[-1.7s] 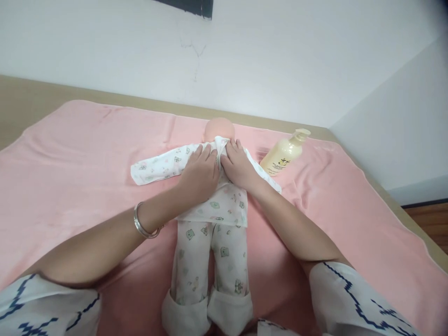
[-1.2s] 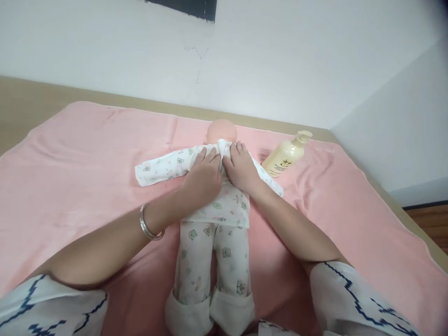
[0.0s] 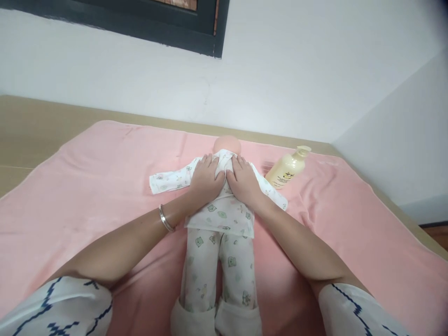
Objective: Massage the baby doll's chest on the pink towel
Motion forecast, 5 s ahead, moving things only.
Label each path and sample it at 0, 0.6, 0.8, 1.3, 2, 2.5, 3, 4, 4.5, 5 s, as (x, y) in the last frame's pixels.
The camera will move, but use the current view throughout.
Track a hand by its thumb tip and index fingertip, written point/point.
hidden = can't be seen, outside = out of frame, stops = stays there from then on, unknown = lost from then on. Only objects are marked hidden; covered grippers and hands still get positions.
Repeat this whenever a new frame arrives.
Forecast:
left hand: (219, 171)/(217, 158) (219, 173)/(220, 178) (218, 167)/(216, 165) (218, 168)/(217, 169) (221, 171)/(222, 167) (221, 173)/(222, 165) (220, 169)/(221, 172) (219, 168)/(219, 172) (216, 164)/(221, 164) (217, 165)/(221, 161)
right hand: (230, 169)/(233, 156) (228, 170)/(233, 158) (228, 174)/(232, 163) (227, 175)/(233, 162) (230, 172)/(233, 166) (229, 172)/(231, 159) (229, 173)/(231, 164) (230, 174)/(229, 161) (227, 172)/(231, 158) (223, 176)/(220, 159)

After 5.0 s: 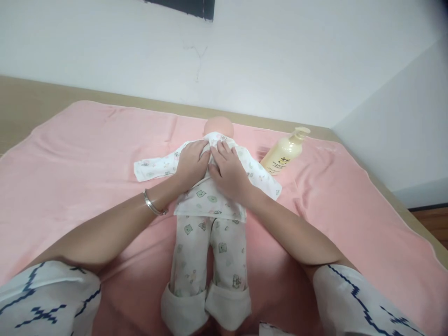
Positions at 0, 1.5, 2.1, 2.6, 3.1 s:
left hand: (207, 150)/(212, 146) (207, 150)/(211, 146) (207, 150)/(210, 144) (267, 119)/(271, 128) (292, 98)/(309, 119)
right hand: (214, 163)/(211, 144) (216, 157)/(219, 140) (222, 151)/(218, 131) (291, 126)/(285, 92) (297, 107)/(292, 106)

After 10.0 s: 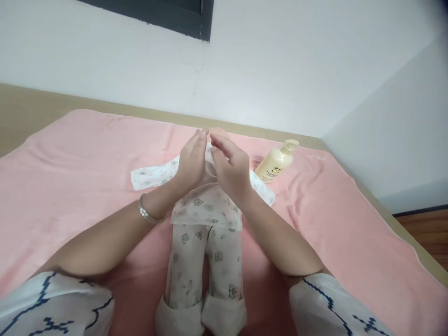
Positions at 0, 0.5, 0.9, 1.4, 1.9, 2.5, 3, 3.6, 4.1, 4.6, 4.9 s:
left hand: (201, 133)/(211, 132) (202, 160)/(209, 154) (201, 161)/(207, 155) (202, 162)/(207, 158) (200, 162)/(206, 155) (211, 168)/(213, 159) (209, 170)/(213, 165) (208, 170)/(212, 165) (210, 170)/(211, 164) (203, 162)/(208, 157) (206, 163)/(208, 156)
right hand: (215, 152)/(201, 140) (213, 161)/(204, 152) (208, 176)/(214, 158) (213, 166)/(217, 152) (213, 166)/(217, 152) (218, 160)/(222, 149) (220, 162)/(224, 149) (222, 157)/(228, 153) (221, 158)/(226, 154) (215, 166)/(221, 151) (217, 161)/(227, 150)

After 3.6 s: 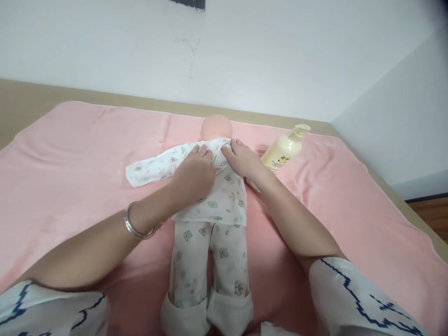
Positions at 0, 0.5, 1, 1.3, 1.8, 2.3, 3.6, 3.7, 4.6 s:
left hand: (208, 162)/(212, 156) (210, 162)/(211, 155) (203, 153)/(207, 147) (206, 154)/(207, 146) (198, 150)/(201, 157) (202, 149)/(204, 157) (210, 160)/(212, 157) (211, 161)/(213, 153) (210, 157)/(209, 146)
right hand: (223, 146)/(229, 142) (221, 148)/(227, 144) (215, 158)/(221, 141) (217, 152)/(227, 139) (214, 165)/(221, 146) (215, 162)/(220, 144) (220, 153)/(224, 142) (222, 151)/(226, 139) (221, 152)/(224, 137)

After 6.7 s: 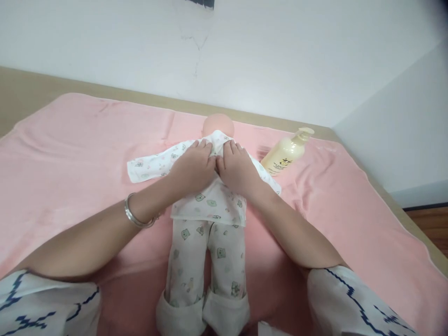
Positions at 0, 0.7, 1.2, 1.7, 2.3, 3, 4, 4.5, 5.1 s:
left hand: (211, 156)/(214, 158) (210, 150)/(208, 141) (205, 150)/(207, 156) (206, 151)/(207, 157) (205, 147)/(205, 156) (205, 145)/(202, 154) (205, 148)/(205, 156) (204, 148)/(207, 145) (204, 148)/(204, 143)
right hand: (219, 158)/(225, 145) (222, 151)/(225, 137) (211, 168)/(215, 149) (216, 163)/(224, 147) (213, 164)/(223, 149) (219, 157)/(224, 156) (220, 154)/(209, 137) (212, 160)/(208, 145) (220, 153)/(217, 136)

